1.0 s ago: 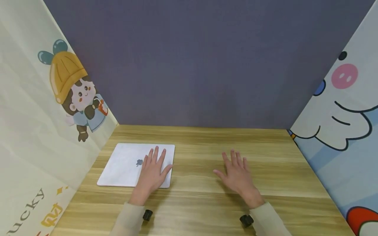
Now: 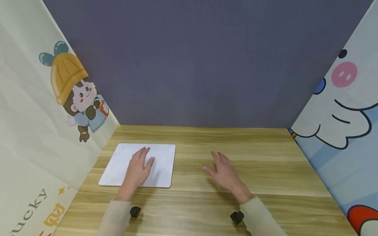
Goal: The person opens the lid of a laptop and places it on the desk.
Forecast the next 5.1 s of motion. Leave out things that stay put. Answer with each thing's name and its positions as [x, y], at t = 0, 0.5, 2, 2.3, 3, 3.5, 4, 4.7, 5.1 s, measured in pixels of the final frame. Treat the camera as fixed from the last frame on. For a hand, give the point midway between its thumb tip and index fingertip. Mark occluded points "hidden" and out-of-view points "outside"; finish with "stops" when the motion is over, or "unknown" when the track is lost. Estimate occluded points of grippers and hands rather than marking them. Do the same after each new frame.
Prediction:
left hand: [151, 154] [142, 154] [121, 155] [118, 156] [114, 159] stops
right hand: [210, 160] [201, 160] [183, 158] [181, 159] [174, 160] [171, 160] stops

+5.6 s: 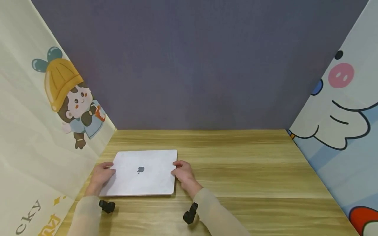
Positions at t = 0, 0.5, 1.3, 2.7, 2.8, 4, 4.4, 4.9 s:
silver laptop: [140, 172] [145, 171] [158, 171] [184, 171] [187, 171] [201, 170] stops
left hand: [111, 169] [116, 168] [128, 169] [153, 169] [156, 169] [172, 168] stops
right hand: [173, 171] [179, 169] [192, 168] [218, 167] [220, 168] [233, 167] stops

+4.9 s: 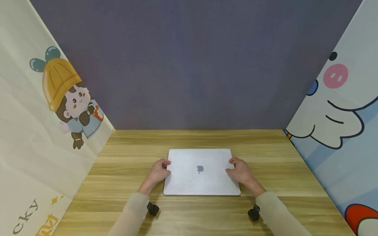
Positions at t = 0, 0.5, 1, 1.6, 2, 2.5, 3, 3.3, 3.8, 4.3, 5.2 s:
left hand: [171, 170] [170, 171] [171, 175] [174, 180] stops
right hand: [231, 167] [232, 170] [233, 174] [231, 183] [231, 189] stops

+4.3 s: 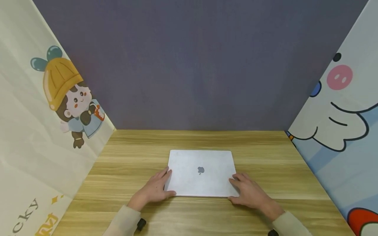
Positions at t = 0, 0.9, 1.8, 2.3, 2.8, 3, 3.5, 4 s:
right hand: [231, 190] [232, 190] [234, 187] [235, 183] [236, 179] [236, 178] [235, 178] [236, 174]

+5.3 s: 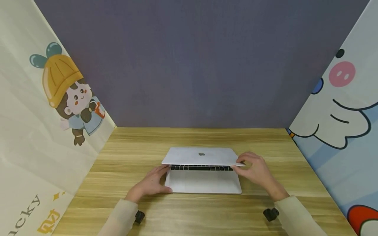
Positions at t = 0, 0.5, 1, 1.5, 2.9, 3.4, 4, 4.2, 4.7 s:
silver laptop: [203, 169] [202, 169] [202, 169] [202, 169] [203, 163] [202, 160] [203, 157] stops
right hand: [237, 168] [237, 165] [236, 159] [236, 154] [235, 138] [234, 132] [232, 126] [233, 125] [233, 123]

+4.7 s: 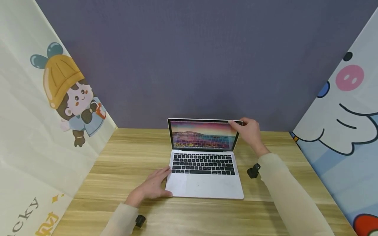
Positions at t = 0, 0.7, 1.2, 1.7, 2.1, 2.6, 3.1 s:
right hand: [236, 125] [236, 122] [235, 120] [235, 118] [233, 115] [233, 118] [235, 120]

